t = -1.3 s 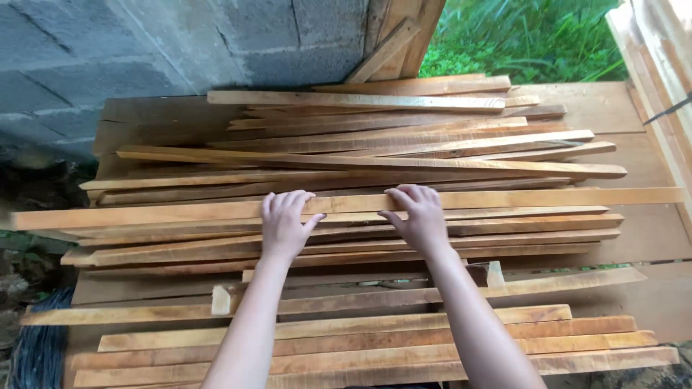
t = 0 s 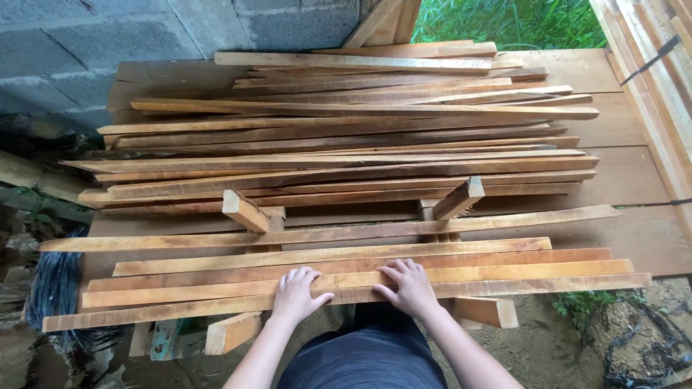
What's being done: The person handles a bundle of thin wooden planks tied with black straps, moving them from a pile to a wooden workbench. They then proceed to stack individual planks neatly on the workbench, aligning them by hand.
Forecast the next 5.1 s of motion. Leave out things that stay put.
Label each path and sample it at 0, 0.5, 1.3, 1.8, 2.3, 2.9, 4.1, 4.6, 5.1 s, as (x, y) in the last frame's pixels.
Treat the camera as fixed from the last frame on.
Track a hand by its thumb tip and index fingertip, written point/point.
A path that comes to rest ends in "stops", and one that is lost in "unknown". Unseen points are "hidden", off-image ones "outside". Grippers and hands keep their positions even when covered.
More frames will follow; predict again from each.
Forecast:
left hand: (331, 296)/(318, 274) (345, 298)/(329, 272) (344, 298)/(329, 271) (343, 297)/(328, 273) (344, 299)/(330, 271) (343, 297)/(332, 280) (342, 307)/(332, 272) (341, 307)/(330, 272) (353, 290)/(337, 276)
right hand: (376, 286)/(382, 270) (365, 288)/(378, 269) (361, 285)/(367, 272) (356, 285)/(363, 273) (356, 286)/(365, 271) (355, 292)/(362, 274) (345, 274)/(361, 242) (339, 272)/(358, 247) (344, 269)/(356, 246)

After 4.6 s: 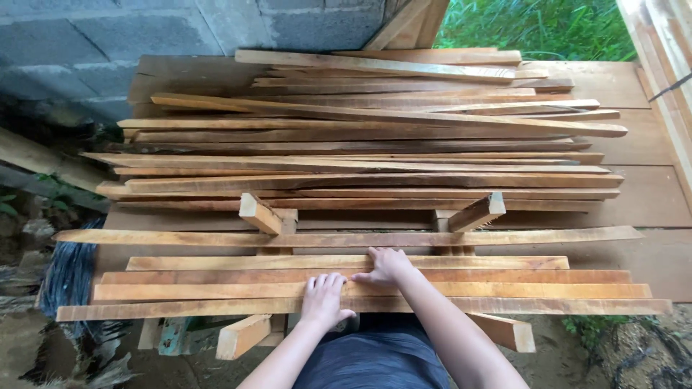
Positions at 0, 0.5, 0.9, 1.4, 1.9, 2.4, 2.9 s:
long tan wooden plank with darker middle: (388, 115) (388, 115) (388, 115) (384, 121) (370, 115) (365, 258) (363, 265)
left hand: (353, 315)/(343, 279) (366, 298)/(350, 283) (361, 194)/(351, 188) (341, 137)/(326, 106) (339, 125)/(333, 102) (334, 273)/(326, 244) (331, 273)/(321, 256)
right hand: (353, 280)/(372, 254) (358, 277)/(371, 254) (372, 185)/(381, 175) (381, 131)/(392, 113) (405, 131)/(414, 109) (398, 270)/(406, 247) (384, 271)/(390, 258)

